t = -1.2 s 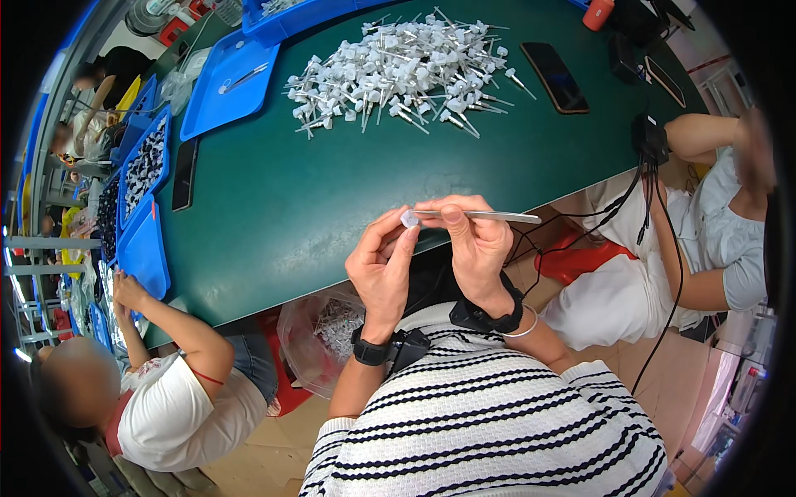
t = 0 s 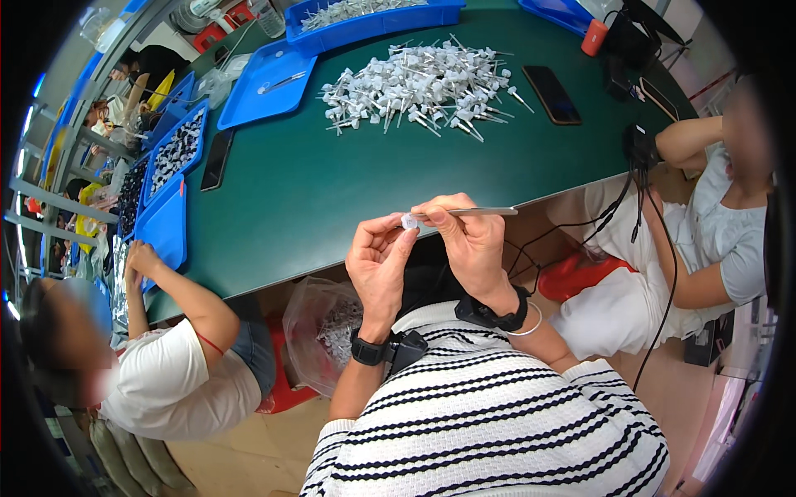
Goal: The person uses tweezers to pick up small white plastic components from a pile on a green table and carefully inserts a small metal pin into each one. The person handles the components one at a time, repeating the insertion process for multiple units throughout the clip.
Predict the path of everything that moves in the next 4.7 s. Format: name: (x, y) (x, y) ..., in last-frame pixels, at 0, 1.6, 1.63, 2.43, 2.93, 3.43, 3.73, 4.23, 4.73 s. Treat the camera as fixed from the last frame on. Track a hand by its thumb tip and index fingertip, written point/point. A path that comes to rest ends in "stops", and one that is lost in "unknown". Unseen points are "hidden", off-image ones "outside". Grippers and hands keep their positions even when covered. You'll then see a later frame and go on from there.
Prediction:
metal tweezers: (469, 212) (500, 153) (501, 155) (462, 177) (469, 165) (467, 167) stops
left hand: (412, 232)/(397, 216) (371, 121)/(376, 103) (370, 120)/(373, 107) (403, 198)/(400, 187) (408, 191)/(408, 179) (417, 193)/(411, 179) (417, 195)/(411, 179) unknown
right hand: (428, 211)/(424, 208) (470, 144)/(466, 147) (472, 146)/(467, 150) (432, 175)/(422, 170) (442, 163)/(434, 161) (438, 161)/(431, 163) (438, 164)/(431, 165) (440, 161)/(433, 161) (435, 165)/(428, 166)

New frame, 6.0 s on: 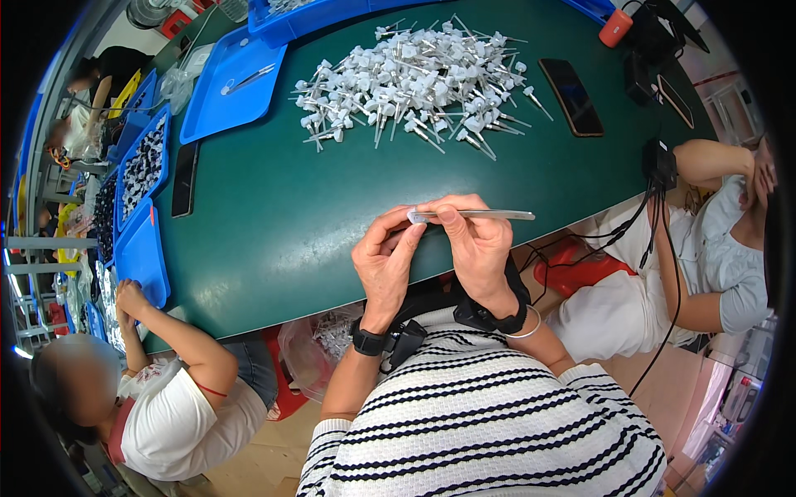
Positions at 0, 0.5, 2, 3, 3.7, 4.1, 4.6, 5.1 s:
metal tweezers: (476, 214) (471, 216) (480, 206) (482, 210) (482, 207) (482, 208) (474, 205) (497, 208)
right hand: (441, 208)/(432, 206) (434, 211)/(430, 211) (451, 200)/(437, 200) (452, 203)/(440, 197) (453, 202)/(439, 200) (449, 202)/(438, 201) (438, 199)/(432, 203) (453, 202)/(449, 201)

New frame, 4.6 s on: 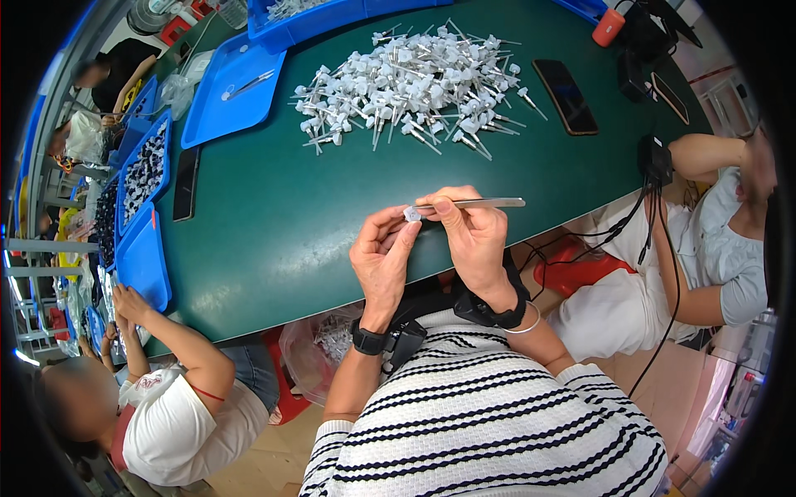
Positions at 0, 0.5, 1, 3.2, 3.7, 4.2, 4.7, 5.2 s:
metal tweezers: (470, 204) (493, 205) (489, 201) (493, 214) (492, 209) (491, 205) (488, 205) (485, 206)
white plastic component with stem: (412, 215) (407, 215) (308, 366) hidden hidden hidden hidden hidden
left hand: (413, 225)/(403, 206) (407, 223)/(402, 203) (320, 370)/(310, 349) (421, 224)/(421, 197) (416, 221)/(417, 206) stops
right hand: (435, 198)/(429, 203) (450, 200)/(445, 200) (460, 197)/(454, 190) (458, 211)/(450, 202) (455, 203)/(449, 195) (457, 200)/(449, 195) (453, 199)/(445, 196) (447, 202)/(442, 201)

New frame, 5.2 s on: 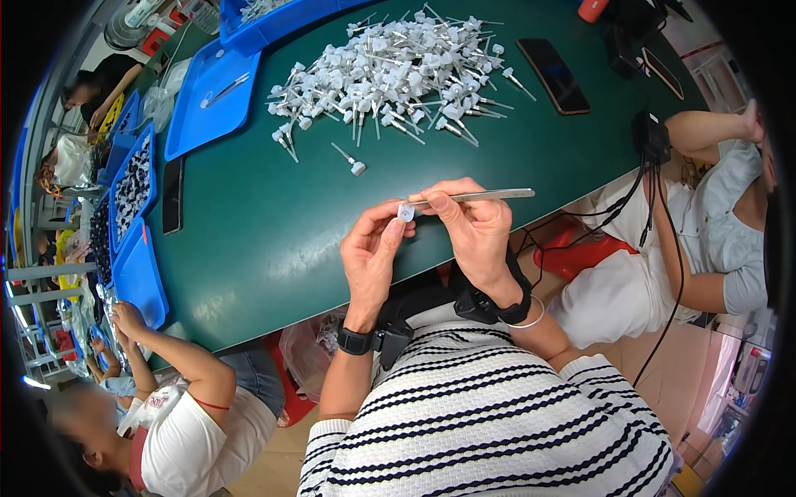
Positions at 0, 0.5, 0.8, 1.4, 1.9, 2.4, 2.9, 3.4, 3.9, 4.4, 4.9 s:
metal tweezers: (473, 196) (469, 195) (465, 200) (470, 204) (448, 202) (471, 202) (466, 205) (467, 204) (463, 206) (462, 201) (475, 203)
right hand: (432, 195)/(427, 194) (427, 198)/(425, 198) (423, 201)/(421, 200) (425, 204)/(422, 199) (410, 208)/(410, 207) (430, 198)/(424, 190) (421, 198)/(418, 194) (424, 199)/(422, 196) (420, 201)/(420, 200) (416, 198)/(418, 197) (428, 200)/(428, 200)

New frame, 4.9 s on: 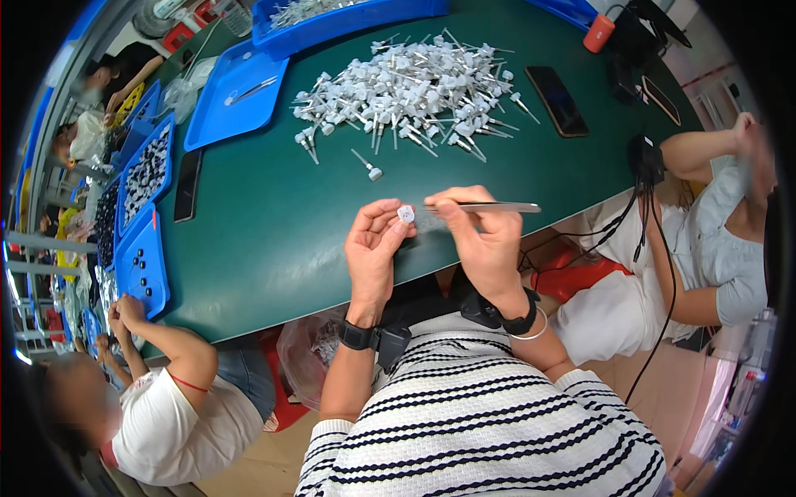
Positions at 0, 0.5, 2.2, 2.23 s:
white plastic component with stem: (371, 169) (371, 169) (419, 221) (419, 221)
left hand: (404, 222)/(397, 201) (291, 358)/(279, 337) (418, 231)/(412, 214) (418, 231)/(411, 214)
right hand: (441, 203)/(440, 203) (464, 199)/(460, 201) (450, 212)/(442, 205) (449, 212)/(442, 205)

